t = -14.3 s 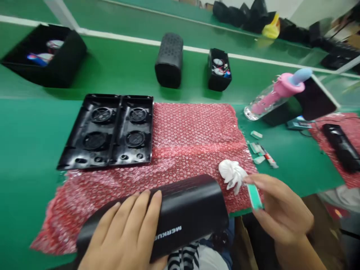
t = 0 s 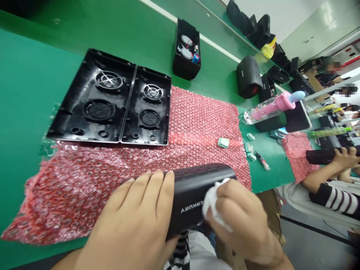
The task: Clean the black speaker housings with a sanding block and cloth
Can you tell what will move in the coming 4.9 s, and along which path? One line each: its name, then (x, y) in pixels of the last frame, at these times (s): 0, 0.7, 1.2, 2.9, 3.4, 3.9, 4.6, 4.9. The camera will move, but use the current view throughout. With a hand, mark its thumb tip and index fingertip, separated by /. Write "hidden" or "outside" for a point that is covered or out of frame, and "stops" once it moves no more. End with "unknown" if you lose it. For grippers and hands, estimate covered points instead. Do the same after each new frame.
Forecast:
black Merkury speaker: (177, 201) (177, 199) (182, 200) outside (243, 59) (251, 76) stops
white cloth: (215, 204) (196, 202) (186, 211) (248, 178) stops
black speaker cover shell: (148, 106) (148, 106) (148, 106) (148, 106) (148, 106) (148, 106) (153, 112) (150, 92)
black speaker base with drivers: (187, 50) (187, 50) (187, 50) (187, 50) (187, 50) (207, 61) (214, 103) (196, 130)
left hand: (169, 212)/(171, 177) (166, 216)/(171, 178) (160, 215)/(171, 180) (137, 102)/(122, 65) unknown
right hand: (211, 198)/(214, 216) (204, 208)/(213, 230) (177, 236)/(200, 248) (270, 90)/(317, 32) (223, 83)/(227, 63) (206, 85)/(209, 76) (204, 136)/(206, 141) (187, 162)/(194, 160)

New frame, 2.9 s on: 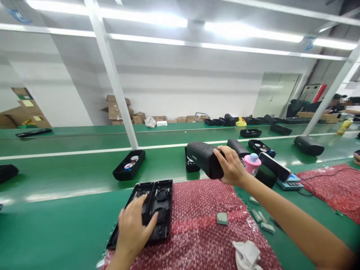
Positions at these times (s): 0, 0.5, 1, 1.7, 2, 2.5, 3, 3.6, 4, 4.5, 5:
black Merkury speaker: (205, 159) (211, 150) (219, 159) stops
black speaker cover shell: (161, 208) (161, 208) (161, 208) (161, 209) (153, 204) (201, 200) (194, 204) (197, 203) stops
black speaker base with drivers: (191, 163) (191, 163) (195, 157) (198, 187) (194, 212) (184, 216) (189, 223) stops
right hand: (219, 170)/(211, 151) (213, 162)/(208, 152) (199, 171)/(199, 164) (198, 217)/(201, 221) (192, 253)/(196, 248) (196, 216)/(198, 188) (186, 224)/(195, 195) (188, 215)/(198, 192) (188, 215)/(199, 192) (187, 217)/(197, 193) (188, 219)/(197, 194)

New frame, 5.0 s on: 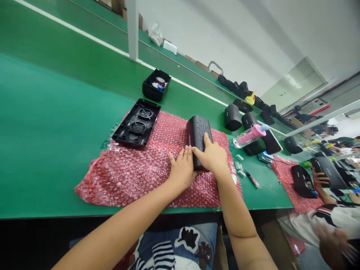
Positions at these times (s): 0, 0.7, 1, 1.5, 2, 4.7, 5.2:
black speaker cover shell: (137, 123) (137, 123) (137, 123) (137, 123) (137, 123) (248, 149) (240, 137)
black speaker base with drivers: (156, 85) (156, 85) (156, 85) (156, 85) (156, 85) (177, 95) (150, 134)
left hand: (198, 169)/(191, 148) (199, 168)/(191, 147) (199, 168)/(190, 147) (197, 169)/(190, 148) (196, 170)/(188, 148) (175, 91)/(171, 95) (138, 151)/(138, 146)
right hand: (194, 146)/(206, 133) (194, 146)/(206, 133) (194, 145)/(207, 132) (192, 146)/(207, 133) (191, 132)/(196, 120) (252, 142)/(245, 144) (252, 124)/(230, 131)

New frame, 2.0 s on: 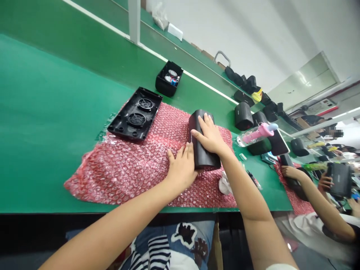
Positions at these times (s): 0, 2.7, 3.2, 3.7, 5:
black speaker cover shell: (136, 113) (260, 149) (256, 136) (173, 122) (165, 125)
black speaker base with drivers: (169, 79) (187, 83) (155, 126) (148, 133) (156, 137)
left hand: (197, 167)/(190, 144) (179, 80)/(175, 85) (136, 145)/(137, 139) (136, 158)/(135, 139) (150, 154)/(150, 135)
right hand: (194, 127)/(200, 114) (259, 141)/(251, 143) (265, 122)/(239, 129) (158, 112)/(175, 97) (160, 115)/(177, 107)

